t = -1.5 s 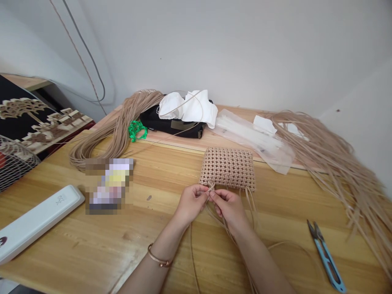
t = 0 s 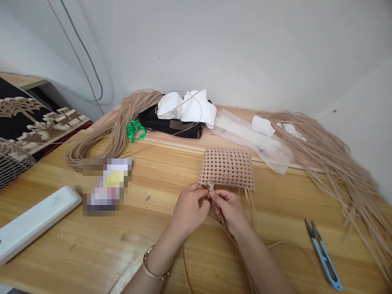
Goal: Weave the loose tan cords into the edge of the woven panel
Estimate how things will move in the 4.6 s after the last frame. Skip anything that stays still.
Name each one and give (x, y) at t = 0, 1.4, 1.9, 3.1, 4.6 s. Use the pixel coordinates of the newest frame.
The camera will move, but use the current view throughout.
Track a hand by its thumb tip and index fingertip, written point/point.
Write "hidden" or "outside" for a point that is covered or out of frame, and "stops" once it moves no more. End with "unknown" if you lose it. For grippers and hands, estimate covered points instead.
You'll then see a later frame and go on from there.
right hand: (210, 192)/(210, 198) (216, 195)/(213, 202) (216, 194)/(216, 199) (214, 192)/(213, 192) (214, 188)/(213, 189)

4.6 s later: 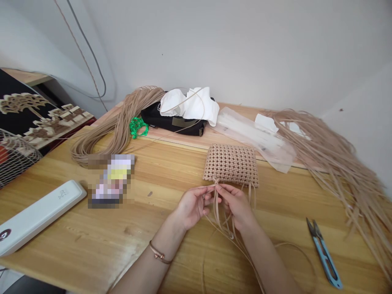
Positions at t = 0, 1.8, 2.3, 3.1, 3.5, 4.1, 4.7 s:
loose tan weaving cords: (218, 212) (221, 213) (221, 214) (229, 216) (230, 214) (223, 208) (222, 210)
left hand: (209, 189)/(217, 188) (130, 232)/(132, 221) (203, 203)/(205, 195) (219, 208)/(219, 199) (223, 213)/(223, 204) (218, 219)/(224, 211) (218, 225)/(227, 216)

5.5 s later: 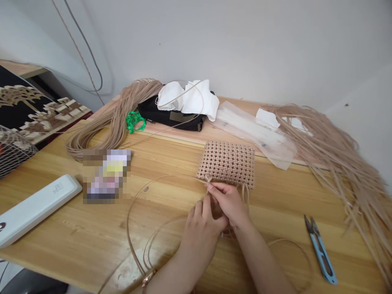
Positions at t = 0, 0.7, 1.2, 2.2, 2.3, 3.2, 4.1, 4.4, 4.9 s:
left hand: (218, 220)/(225, 214) (211, 185)/(209, 187) (209, 182)/(206, 194) (214, 182)/(207, 192) (214, 182)/(209, 191) (215, 183)/(212, 190) (214, 183)/(212, 193) (215, 183)/(213, 190) (215, 184)/(213, 190)
right hand: (207, 185)/(205, 192) (210, 186)/(205, 185) (210, 186)/(205, 185) (212, 183)/(206, 185) (212, 184)/(206, 184) (214, 185)/(208, 186) (219, 189)/(215, 189) stops

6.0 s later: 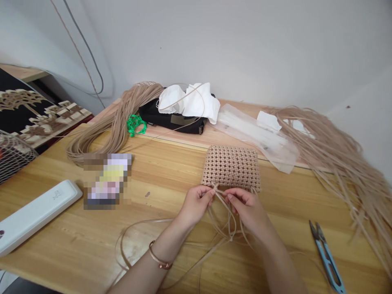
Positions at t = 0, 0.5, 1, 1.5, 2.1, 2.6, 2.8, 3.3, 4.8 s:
right hand: (228, 195)/(222, 195) (229, 196)/(224, 195) (225, 197)/(216, 196) (219, 196)/(211, 198) (213, 194)/(214, 200) (222, 194)/(221, 201) (224, 197)/(224, 201) (226, 198)/(222, 202) unknown

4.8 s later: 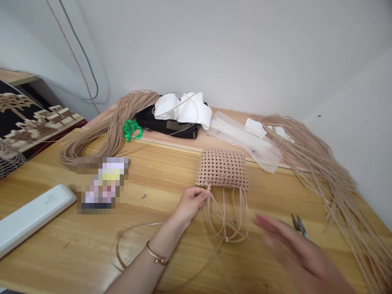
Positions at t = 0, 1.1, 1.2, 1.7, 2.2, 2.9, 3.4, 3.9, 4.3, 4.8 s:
loose tan weaving cords: (217, 216) (208, 204) (208, 205) (206, 203) stops
left hand: (213, 190)/(213, 196) (209, 191)/(211, 195) (208, 191)/(211, 196) (207, 189)/(207, 193) (205, 185)/(207, 193) (207, 188)/(205, 192) (207, 190)/(203, 189) (206, 190)/(203, 190) stops

